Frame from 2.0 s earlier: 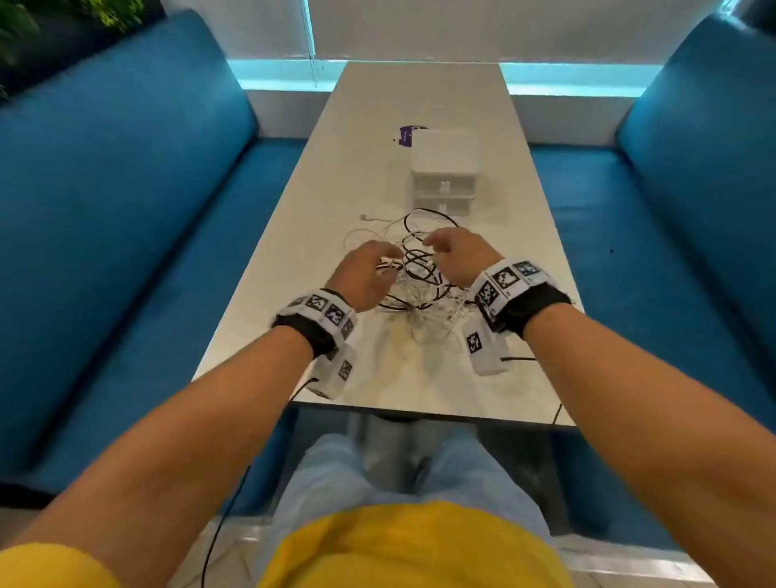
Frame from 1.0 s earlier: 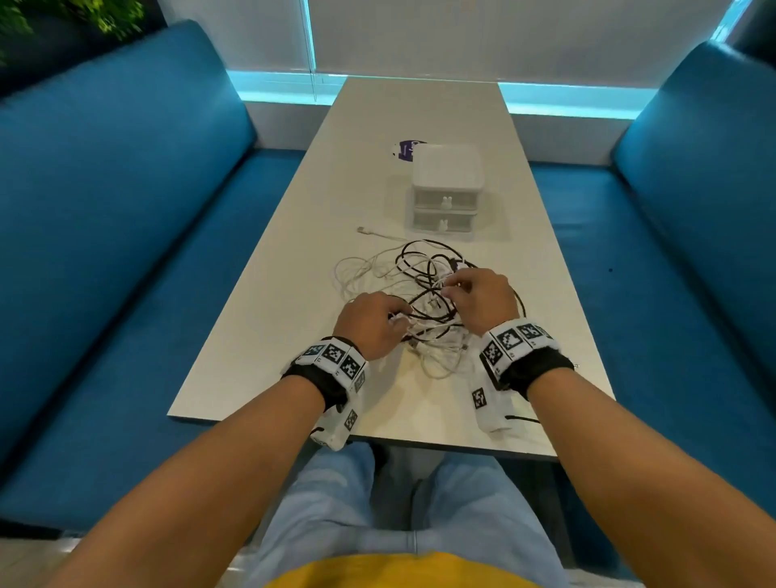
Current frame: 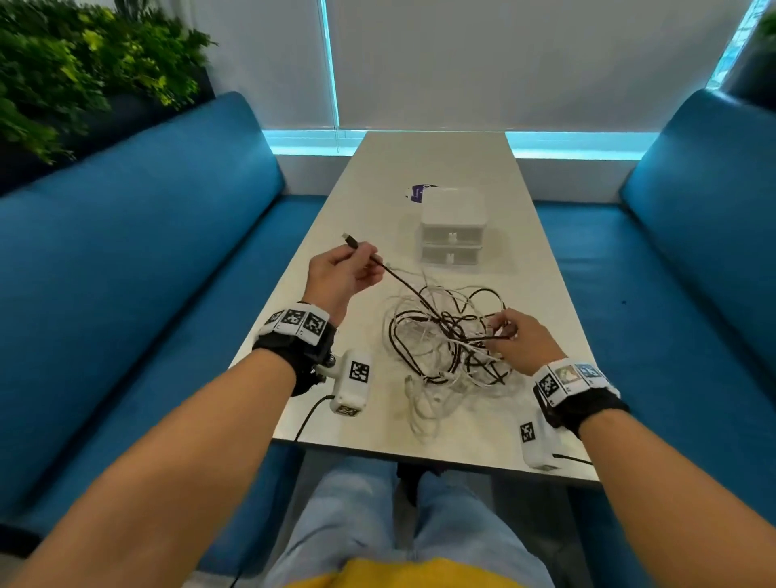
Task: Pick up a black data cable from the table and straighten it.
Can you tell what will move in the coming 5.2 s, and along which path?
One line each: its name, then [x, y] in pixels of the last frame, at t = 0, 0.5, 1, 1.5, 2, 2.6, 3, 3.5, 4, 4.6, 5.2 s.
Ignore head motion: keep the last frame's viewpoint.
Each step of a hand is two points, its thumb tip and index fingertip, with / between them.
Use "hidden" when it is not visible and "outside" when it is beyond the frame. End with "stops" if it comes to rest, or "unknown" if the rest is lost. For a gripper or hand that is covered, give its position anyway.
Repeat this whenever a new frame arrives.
black data cable: [422, 299] [435, 281] [426, 308] [443, 303] [419, 273] [402, 263] [441, 258] [388, 268] [346, 251] [410, 226] [345, 254]
tangle of white cables: [443, 349] [440, 351] [441, 341] [447, 345] [444, 350] [446, 351] [442, 350] [442, 349] [439, 347] [439, 346] [419, 346]
left hand: [370, 248]/[378, 255] [396, 224]/[405, 232] [404, 244]/[406, 251] [455, 281]/[457, 282] [400, 248]/[407, 251] [431, 277]/[443, 277] [460, 295]/[455, 292] [426, 285]/[429, 280] [355, 241]/[357, 243] [417, 247]/[422, 249] [397, 304]/[398, 319]
right hand: [484, 343]/[489, 331] [429, 312]/[431, 300] [461, 296]/[454, 300] [456, 290]/[454, 275] [471, 319]/[473, 303] [465, 296]/[457, 293] [454, 300]/[453, 297] [456, 310]/[466, 289] [493, 324]/[492, 316] [439, 300]/[437, 293] [423, 308]/[423, 307]

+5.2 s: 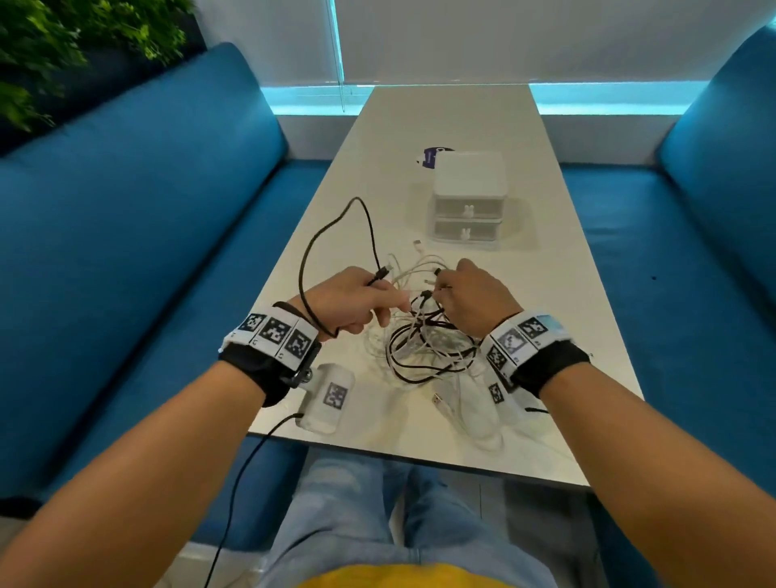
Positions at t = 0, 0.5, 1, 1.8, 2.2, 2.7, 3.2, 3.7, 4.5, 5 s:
black data cable: [346, 236] [436, 253] [420, 269] [410, 293] [381, 239] [427, 236] [449, 244] [501, 263] [371, 250] [342, 253]
tangle of white cables: [430, 337] [437, 336] [445, 345] [430, 336] [449, 327] [444, 330] [449, 325] [467, 335] [448, 326] [442, 325]
left hand: [406, 293]/[407, 311] [396, 280]/[376, 294] [421, 317]/[412, 307] [412, 267]/[417, 269] [350, 214]/[352, 215] [402, 202]/[405, 198] [436, 274]/[428, 257] [476, 258]/[465, 259] [398, 241]/[403, 249] [376, 246]/[380, 253]
right hand: [435, 294]/[436, 293] [441, 276]/[443, 273] [447, 297]/[439, 289] [448, 304]/[457, 305] [492, 300]/[502, 307] [448, 285]/[452, 270] [464, 258]/[459, 264] [464, 240]/[460, 258] [491, 283]/[487, 277] [483, 274]/[474, 279]

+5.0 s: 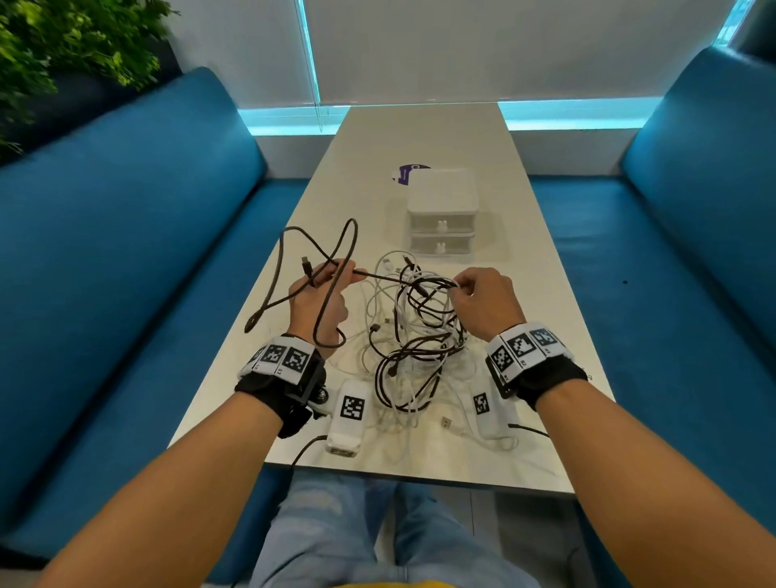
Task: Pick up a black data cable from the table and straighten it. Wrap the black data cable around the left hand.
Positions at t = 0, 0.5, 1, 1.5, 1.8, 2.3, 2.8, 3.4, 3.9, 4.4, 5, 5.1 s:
black data cable: [315, 273] [344, 268] [483, 362] [605, 468] [676, 484] [624, 471] [612, 478] [494, 400] [421, 434] [389, 456] [375, 470] [373, 468]
black data cable: hidden [431, 331] [431, 331] [431, 331] [431, 331] [431, 331] [431, 331] [431, 331] [431, 331] [419, 344] stops
tangle of white cables: [417, 339] [419, 339] [419, 339] [419, 339] [419, 339] [419, 339] [419, 339] [419, 339] [419, 339] [417, 342] [408, 354] [409, 355]
left hand: [349, 265]/[353, 271] [372, 241]/[376, 252] [475, 378]/[481, 377] [591, 483]/[598, 466] [632, 375]/[652, 375] [630, 332]/[657, 362] [641, 330]/[656, 371] [427, 247]/[444, 269] [346, 253]/[358, 278] [394, 332]/[397, 335] [383, 380]/[400, 348] [388, 382]/[403, 347]
right hand: [455, 287]/[448, 293] [428, 279]/[443, 245] [503, 262]/[475, 263] [618, 319]/[601, 346] [635, 373]/[627, 395] [633, 530]/[620, 538] [623, 526]/[616, 530] [521, 444]/[510, 466] [439, 319]/[435, 322] [436, 347]/[437, 357] [430, 366]/[424, 365] [432, 367]/[426, 364]

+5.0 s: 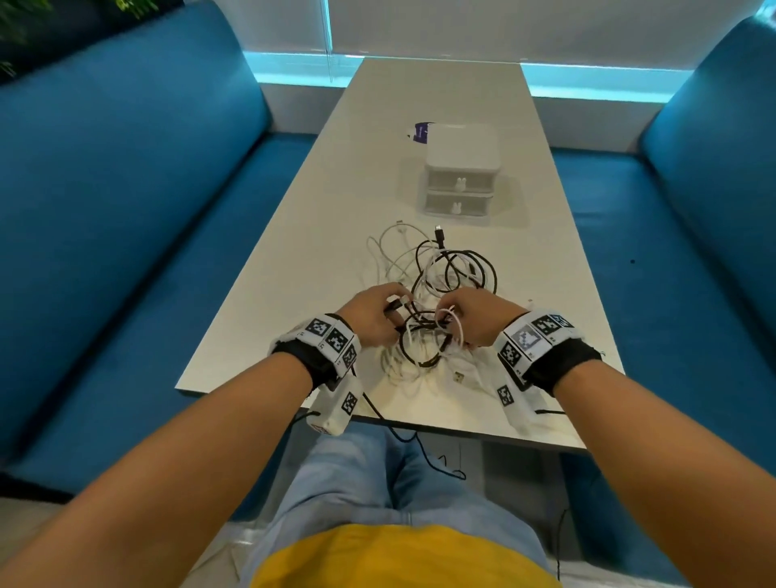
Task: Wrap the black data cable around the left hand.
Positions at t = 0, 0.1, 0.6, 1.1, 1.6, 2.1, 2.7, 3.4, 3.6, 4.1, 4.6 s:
black data cable: [382, 418] [381, 416] [380, 396] [400, 386] [405, 378] [420, 369] [422, 376] [406, 363] [420, 382] [418, 398] [416, 438]
black data cable: [439, 297] [439, 298] [442, 297] [450, 283] [457, 284] [464, 282] [464, 289] [479, 271] [474, 283] [459, 293] [478, 289]
tangle of white cables: [421, 309] [421, 310] [432, 305] [457, 311] [453, 305] [458, 307] [462, 313] [473, 299] [479, 300] [465, 312] [478, 315]
left hand: [394, 332]/[413, 303] [400, 335]/[416, 301] [417, 283]/[417, 260] [427, 238]/[416, 232] [434, 222]/[418, 220] [439, 244]/[439, 228] [418, 186]/[430, 210] [360, 152]/[369, 181] [410, 165]/[404, 173] [406, 168]/[422, 178] [477, 266]/[480, 274]
right hand: [442, 322]/[436, 321] [444, 323]/[439, 320] [439, 251]/[420, 279] [477, 304]/[487, 283] [463, 267]/[466, 265] [468, 257]/[464, 269] [491, 300]/[483, 294] [547, 276]/[547, 272] [501, 270]/[501, 262] [468, 303]/[467, 300] [482, 260]/[485, 250]

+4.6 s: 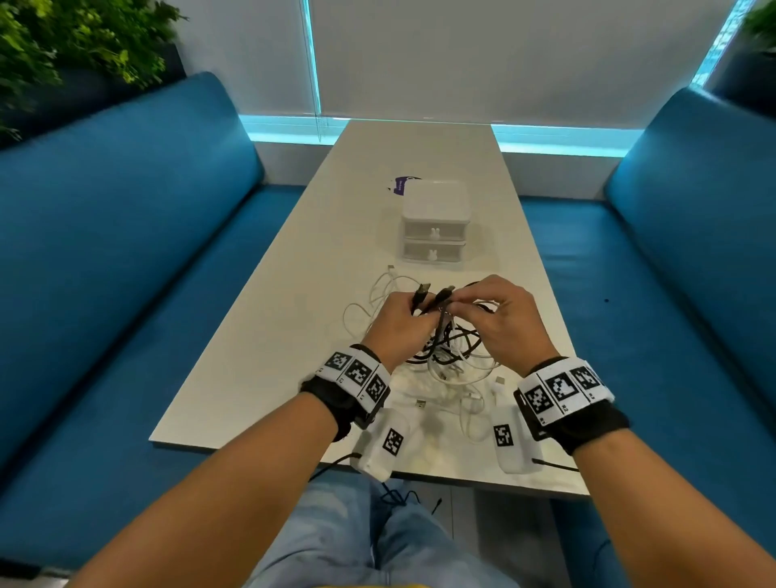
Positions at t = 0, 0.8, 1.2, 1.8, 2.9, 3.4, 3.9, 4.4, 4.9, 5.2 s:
black data cable: [390, 485] [377, 455] [375, 457] [363, 463] [374, 461] [379, 460] [384, 467] [383, 466] [381, 450] [380, 451]
black data cable: [446, 333] [433, 303] [432, 318] [426, 318] [437, 323] [455, 312] [452, 317] [454, 317] [450, 345] [447, 355]
tangle of white cables: [449, 358] [424, 321] [429, 345] [429, 347] [437, 354] [438, 357] [440, 356] [442, 354] [440, 366] [440, 371]
left hand: [446, 311]/[449, 319] [395, 252]/[397, 257] [445, 266]/[441, 271] [427, 308]/[416, 315] [456, 297]/[457, 284] [457, 294]/[460, 283] [445, 299]/[441, 287] [459, 309]/[451, 293] [459, 321]/[466, 309] [452, 328]/[462, 324]
right hand: [450, 305]/[451, 296] [466, 274]/[463, 277] [430, 284]/[426, 273] [442, 286]/[442, 282] [463, 277]/[451, 276] [470, 272]/[477, 247] [471, 292]/[469, 298] [498, 264]/[490, 272] [469, 314]/[473, 317] [478, 334]/[484, 334]

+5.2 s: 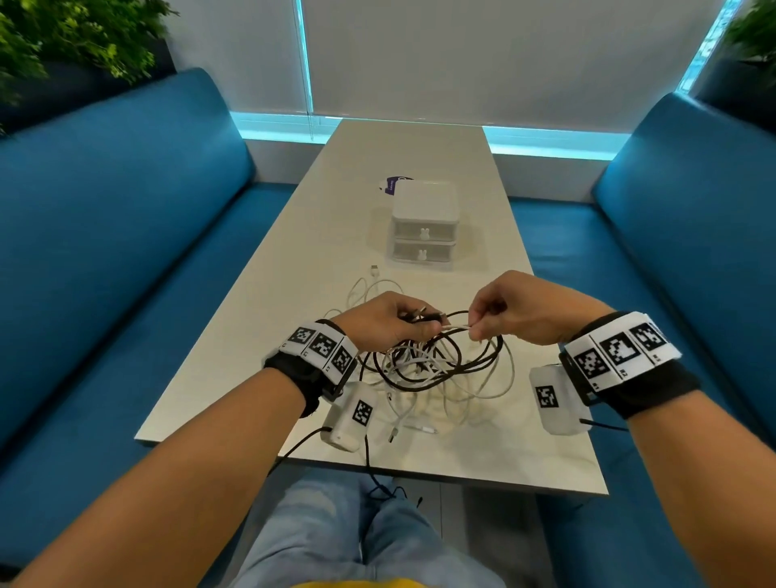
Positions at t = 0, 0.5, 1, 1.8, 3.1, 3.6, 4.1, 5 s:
black data cable: [434, 354] [435, 362] [444, 330] [450, 332] [447, 314] [442, 330] [432, 346] [431, 335]
tangle of white cables: [427, 370] [426, 375] [416, 373] [420, 361] [416, 355] [415, 356] [412, 355] [405, 354]
left hand: [440, 327]/[449, 324] [445, 339]/[451, 335] [438, 324]/[423, 337] [441, 328]/[426, 342] [426, 317]/[422, 325] [422, 316]/[424, 322] [423, 322]/[424, 327] [412, 313]/[418, 321]
right hand: [464, 333]/[470, 333] [463, 323]/[463, 339] [481, 273]/[464, 258] [484, 259]/[465, 221] [513, 208]/[503, 206] [476, 231]/[464, 240] [440, 306]/[432, 286] [456, 275]/[454, 282]

